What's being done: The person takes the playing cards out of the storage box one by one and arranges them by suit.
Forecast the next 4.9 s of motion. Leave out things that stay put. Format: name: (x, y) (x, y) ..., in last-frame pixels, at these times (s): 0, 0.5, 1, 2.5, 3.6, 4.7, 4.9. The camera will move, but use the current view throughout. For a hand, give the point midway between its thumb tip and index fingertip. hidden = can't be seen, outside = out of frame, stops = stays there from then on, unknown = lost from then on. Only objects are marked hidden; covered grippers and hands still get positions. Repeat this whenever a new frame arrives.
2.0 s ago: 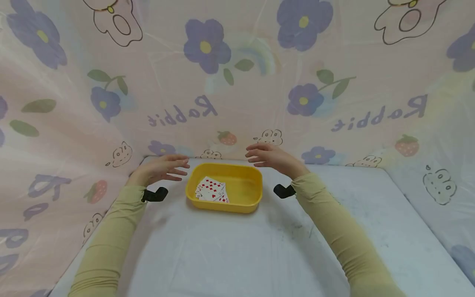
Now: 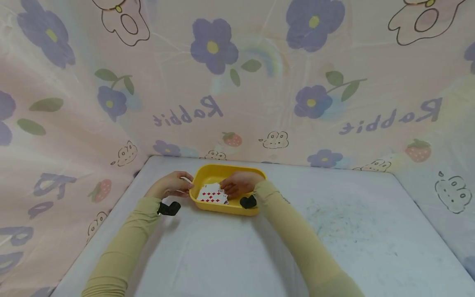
ten of diamonds card: (213, 196) (214, 197) (218, 195) (281, 168) (279, 182) stops
right hand: (221, 188) (225, 193) (229, 189) (292, 179) (288, 190) (259, 159) (242, 164)

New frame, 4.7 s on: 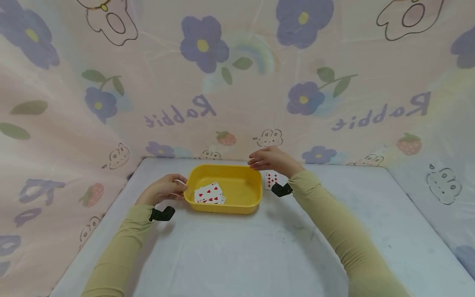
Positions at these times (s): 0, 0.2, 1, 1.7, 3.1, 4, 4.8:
three of hearts card: (209, 192) (209, 192) (209, 192) (205, 195) (253, 162) (293, 177) (292, 182)
right hand: (253, 158) (237, 163) (220, 175) (215, 185) (263, 171) (305, 185) (303, 188)

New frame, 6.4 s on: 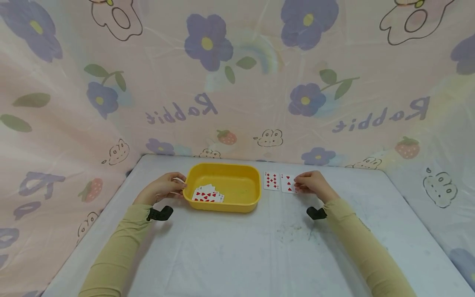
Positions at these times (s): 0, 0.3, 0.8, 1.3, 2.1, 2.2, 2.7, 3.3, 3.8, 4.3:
queen of diamonds card: hidden hidden hidden hidden hidden (218, 195) (234, 181) (269, 166) (279, 189) (278, 201)
right hand: (298, 180) (271, 163) (225, 171) (215, 182) (220, 191) (222, 191) (242, 180) (279, 170) (290, 194) (288, 206)

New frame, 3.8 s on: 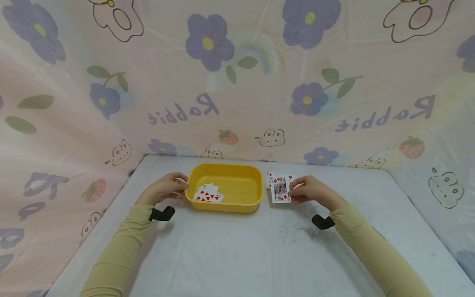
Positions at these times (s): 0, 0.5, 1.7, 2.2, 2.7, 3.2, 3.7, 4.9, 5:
queen of diamonds card: (281, 190) (279, 202) (275, 204) stops
ace of spades card: hidden hidden hidden hidden hidden (210, 189) (210, 189) (228, 180) (231, 178)
right hand: (292, 194) (290, 206) (288, 204) (258, 174) (238, 161) (220, 171) (214, 179) (237, 172) (240, 172)

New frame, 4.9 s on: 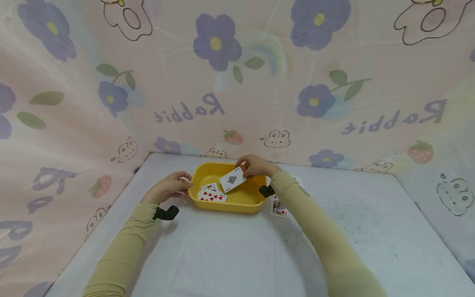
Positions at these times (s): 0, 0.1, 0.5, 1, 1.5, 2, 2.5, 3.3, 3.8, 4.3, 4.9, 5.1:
ace of spades card: (232, 180) (235, 178) (252, 174) (284, 174) (319, 179) (320, 188) (316, 188) stops
right hand: (241, 173) (244, 172) (265, 172) (299, 178) (329, 190) (331, 194) (328, 195) (310, 168) (244, 166) (225, 178) (223, 185) (222, 188)

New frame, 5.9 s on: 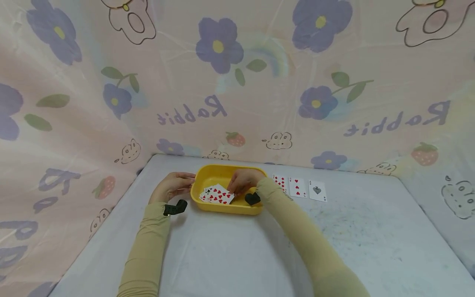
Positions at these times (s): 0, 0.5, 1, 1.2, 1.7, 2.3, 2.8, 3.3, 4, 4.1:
nine of hearts card: (220, 196) (232, 189) (243, 177) (253, 175) (286, 198) (304, 213) stops
right hand: (231, 193) (244, 188) (255, 181) (266, 181) (297, 206) (317, 222) stops

